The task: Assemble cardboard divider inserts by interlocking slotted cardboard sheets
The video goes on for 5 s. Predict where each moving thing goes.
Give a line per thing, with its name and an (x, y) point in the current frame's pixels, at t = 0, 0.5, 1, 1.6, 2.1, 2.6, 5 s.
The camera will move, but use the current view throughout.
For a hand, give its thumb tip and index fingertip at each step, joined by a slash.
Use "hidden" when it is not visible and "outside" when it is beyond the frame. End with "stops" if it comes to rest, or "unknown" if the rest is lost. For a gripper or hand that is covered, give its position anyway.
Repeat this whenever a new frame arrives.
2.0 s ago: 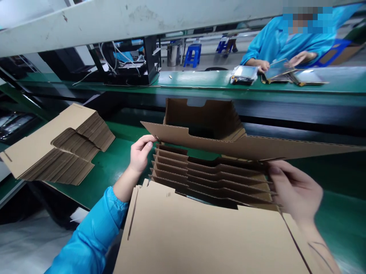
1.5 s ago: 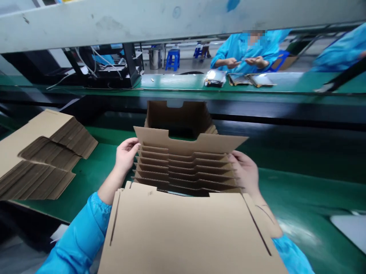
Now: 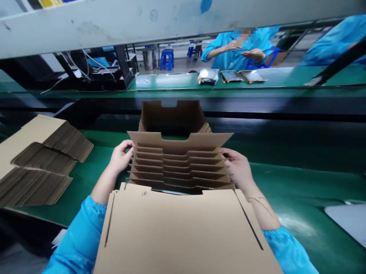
slotted cardboard divider sheet: (177, 143) (176, 151) (181, 148) (181, 148) (181, 148) (181, 148) hidden
small stack of flat cardboard sheets: (180, 234) (180, 234) (180, 234) (179, 228) (172, 228) (173, 215) (182, 189)
interlocked cardboard divider frame: (176, 156) (176, 156) (176, 156) (179, 152) (182, 153) (180, 149) (174, 141)
left hand: (135, 148)/(133, 148) (139, 155)/(138, 152) (113, 198)/(141, 148) (122, 181)/(140, 145) (125, 185)/(139, 143) (129, 164)/(134, 139) (134, 151)/(133, 145)
right hand: (213, 154)/(213, 152) (209, 163)/(211, 158) (263, 207)/(227, 144) (239, 190)/(221, 140) (254, 227)/(220, 149) (249, 196)/(220, 143) (227, 155)/(221, 147)

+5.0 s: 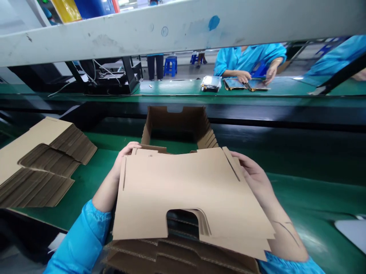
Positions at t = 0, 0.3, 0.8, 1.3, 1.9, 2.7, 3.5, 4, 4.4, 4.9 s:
slotted cardboard divider sheet: hidden hidden hidden hidden (193, 210) (196, 202) (193, 150) (187, 160) (184, 158) (186, 146)
small stack of flat cardboard sheets: (186, 196) (186, 197) (186, 198) (187, 210) (186, 221) stops
interlocked cardboard divider frame: (178, 146) (178, 146) (179, 148) (180, 154) (178, 168) stops
left hand: (138, 155)/(137, 149) (136, 155)/(137, 146) (135, 158)/(138, 147) (113, 173)/(140, 153) (122, 173)/(138, 158) (133, 166)/(130, 165) (135, 160)/(131, 159) unknown
right hand: (232, 163)/(225, 154) (231, 165)/(226, 155) (232, 169)/(226, 152) (241, 168)/(223, 158) (241, 176)/(227, 168) (234, 177)/(230, 180) (228, 167)/(232, 173) (238, 167)/(235, 171) (234, 165)/(231, 167) (227, 161)/(228, 161)

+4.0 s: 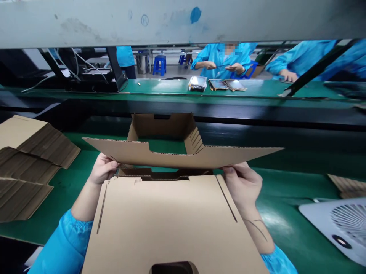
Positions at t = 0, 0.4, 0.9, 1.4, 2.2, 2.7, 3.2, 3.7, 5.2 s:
slotted cardboard divider sheet: (174, 159) (169, 157) (172, 145) (175, 146) (175, 154) (170, 163) (167, 173) stops
slotted cardboard divider sheet: hidden hidden hidden hidden hidden hidden hidden (171, 218) (181, 171)
right hand: (220, 164)/(218, 168) (217, 162)/(215, 164) (211, 158)/(213, 158) (209, 158)/(211, 161) (209, 161)/(214, 161) (202, 170)/(204, 168) unknown

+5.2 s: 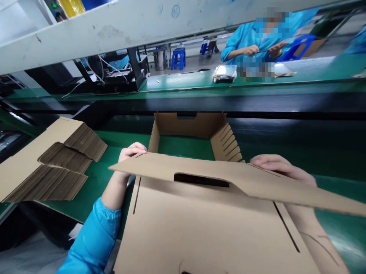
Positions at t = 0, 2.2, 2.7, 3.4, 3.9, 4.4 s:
slotted cardboard divider sheet: (209, 171) (196, 158) (193, 161) (195, 162) (194, 163) (190, 165)
left hand: (144, 159)/(144, 154) (148, 158)/(145, 157) (148, 157)/(146, 154) (147, 158)/(143, 157) (149, 162)/(144, 159) (152, 167)/(149, 165)
right hand: (262, 174)/(260, 171) (242, 167)/(242, 168) (240, 172)/(238, 167) (236, 172)/(233, 165) (234, 173)/(234, 169) unknown

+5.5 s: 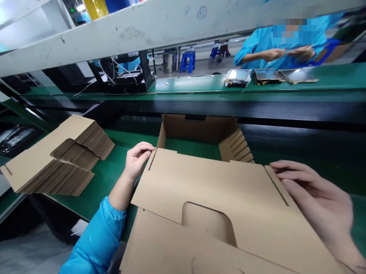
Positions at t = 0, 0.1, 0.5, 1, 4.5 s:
slotted cardboard divider sheet: (212, 190) (212, 193) (209, 168) (207, 158) (202, 173)
slotted cardboard divider sheet: hidden hidden hidden (213, 224) (215, 148)
right hand: (276, 177)/(278, 182) (276, 179)/(273, 184) (268, 177)/(267, 178) (256, 173)/(258, 172) (256, 175)/(262, 178)

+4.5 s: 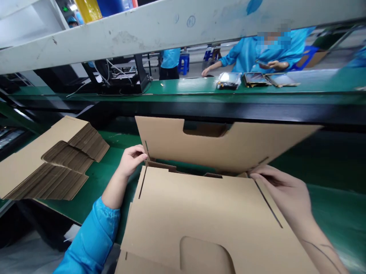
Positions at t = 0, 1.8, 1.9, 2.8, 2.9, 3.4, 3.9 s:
slotted cardboard divider sheet: (206, 148) (192, 165) (192, 165) (191, 168) (191, 169) stops
slotted cardboard divider sheet: (203, 213) (203, 213) (203, 213) (197, 182) (198, 182) (203, 148) (195, 157)
left hand: (148, 155)/(144, 156) (154, 167)/(150, 166) (154, 169)/(150, 169) (144, 151)/(146, 151) (144, 154)/(146, 152) (147, 151)/(145, 152) (148, 153)/(145, 152)
right hand: (243, 172)/(249, 176) (238, 176)/(241, 178) (236, 175)/(240, 180) unknown

